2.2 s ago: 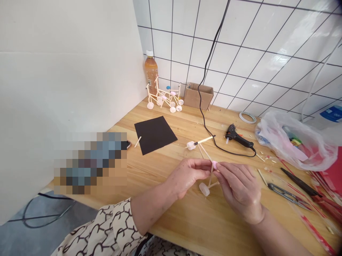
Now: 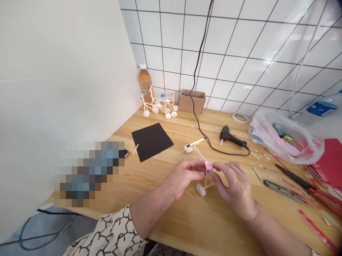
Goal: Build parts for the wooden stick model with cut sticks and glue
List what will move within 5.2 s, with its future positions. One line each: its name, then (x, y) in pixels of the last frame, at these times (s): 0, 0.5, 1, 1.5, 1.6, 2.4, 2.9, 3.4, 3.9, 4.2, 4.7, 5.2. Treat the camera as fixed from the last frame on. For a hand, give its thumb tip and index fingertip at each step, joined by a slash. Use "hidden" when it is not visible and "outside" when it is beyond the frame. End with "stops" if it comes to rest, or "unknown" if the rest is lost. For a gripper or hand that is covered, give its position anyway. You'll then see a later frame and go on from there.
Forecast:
left hand: (209, 176)/(212, 165) (205, 166)/(205, 166) (208, 164)/(208, 166) (208, 164)/(208, 167) (207, 164)/(207, 165) (210, 167)/(211, 166) (212, 168)/(211, 170) (210, 166)/(211, 167) stops
right hand: (213, 172)/(210, 166) (212, 172)/(209, 164) (211, 172)/(208, 166) (212, 172)/(208, 167) (212, 173)/(210, 165) (213, 173)/(207, 175) (214, 173)/(208, 177) (214, 172)/(209, 177) (213, 172)/(208, 176) (214, 172)/(209, 176) (223, 178)/(209, 168) (222, 177)/(208, 167)

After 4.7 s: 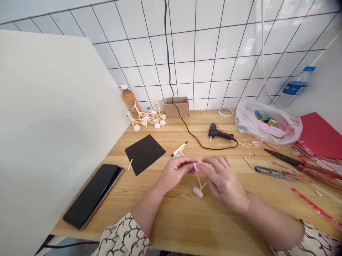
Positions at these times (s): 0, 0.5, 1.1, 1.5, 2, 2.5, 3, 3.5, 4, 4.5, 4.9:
right hand: (210, 173)/(196, 167) (209, 173)/(195, 167) (210, 173)/(197, 166) (210, 175)/(196, 168) (198, 161)/(200, 166) (196, 164)/(200, 168) (197, 164)/(198, 168) (196, 164)/(198, 169) (210, 165)/(206, 166) (206, 176)/(197, 168) (207, 174)/(198, 166)

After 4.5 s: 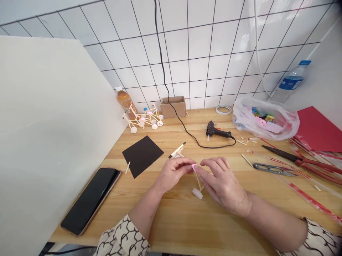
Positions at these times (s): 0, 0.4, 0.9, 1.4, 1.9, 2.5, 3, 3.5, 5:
left hand: (194, 167)/(196, 165) (194, 167)/(197, 163) (191, 170)/(191, 163) (196, 172)/(193, 174) (196, 171)/(195, 173) (196, 170)/(194, 172) (195, 171)/(194, 172) (193, 170)/(195, 161) (196, 171)/(198, 172)
right hand: (204, 176)/(194, 168) (204, 174)/(195, 166) (209, 168)/(204, 164) (204, 171)/(198, 173) (202, 171)/(198, 173) (202, 171)/(197, 174) (202, 171)/(197, 174) (199, 172)/(197, 168) (198, 172)/(197, 170)

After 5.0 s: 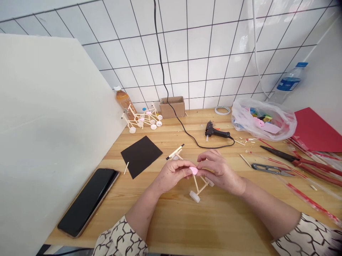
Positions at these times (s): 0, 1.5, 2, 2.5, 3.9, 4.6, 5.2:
left hand: (195, 171)/(197, 172) (192, 166)/(195, 168) (190, 164)/(195, 164) (191, 167)/(194, 166) (190, 167)/(195, 166) (193, 168)/(196, 167) (193, 168)/(196, 166)
right hand: (197, 172)/(195, 171) (199, 173)/(195, 175) (199, 173)/(194, 176) (201, 173)/(193, 168) (203, 176)/(191, 170) (208, 177)/(191, 170) (206, 174)/(193, 169)

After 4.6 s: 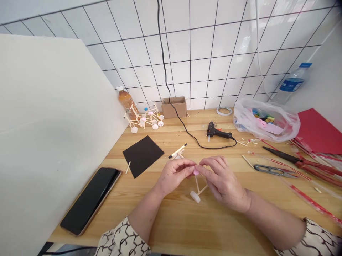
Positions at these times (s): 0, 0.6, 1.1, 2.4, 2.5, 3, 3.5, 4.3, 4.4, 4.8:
left hand: (195, 168)/(198, 167) (195, 168)/(198, 167) (195, 170)/(193, 176) (191, 171)/(195, 165) (191, 171)/(196, 165) (192, 172)/(196, 165) (192, 172)/(195, 164) (190, 178)/(196, 169) (190, 178)/(196, 169) (190, 173)/(193, 169)
right hand: (210, 177)/(193, 170) (208, 174)/(195, 169) (199, 164)/(202, 170) (196, 173)/(197, 172) (196, 173)/(197, 172) (196, 172)/(197, 172) (197, 171)/(197, 172) (203, 177)/(196, 169) (204, 177)/(196, 169) (206, 172)/(201, 165)

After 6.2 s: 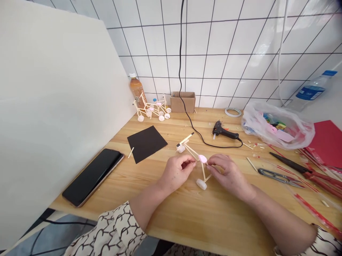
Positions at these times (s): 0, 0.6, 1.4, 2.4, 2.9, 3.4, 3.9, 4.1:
wooden stick tricycle with pink seat: (199, 159) (202, 154) (199, 152) (159, 115) (153, 117) stops
left hand: (195, 163)/(196, 164) (191, 161)/(194, 164) (191, 164)/(194, 168) (195, 173)/(194, 174) (194, 173)/(194, 171) (190, 165)/(190, 169) (193, 163)/(197, 165) (208, 171)/(210, 175)
right hand: (208, 165)/(208, 170) (212, 160)/(211, 157) (205, 161)/(205, 157) (166, 118)/(167, 119) (157, 119)/(158, 116) (172, 128)/(171, 126) (225, 174)/(222, 172) (227, 171)/(223, 170)

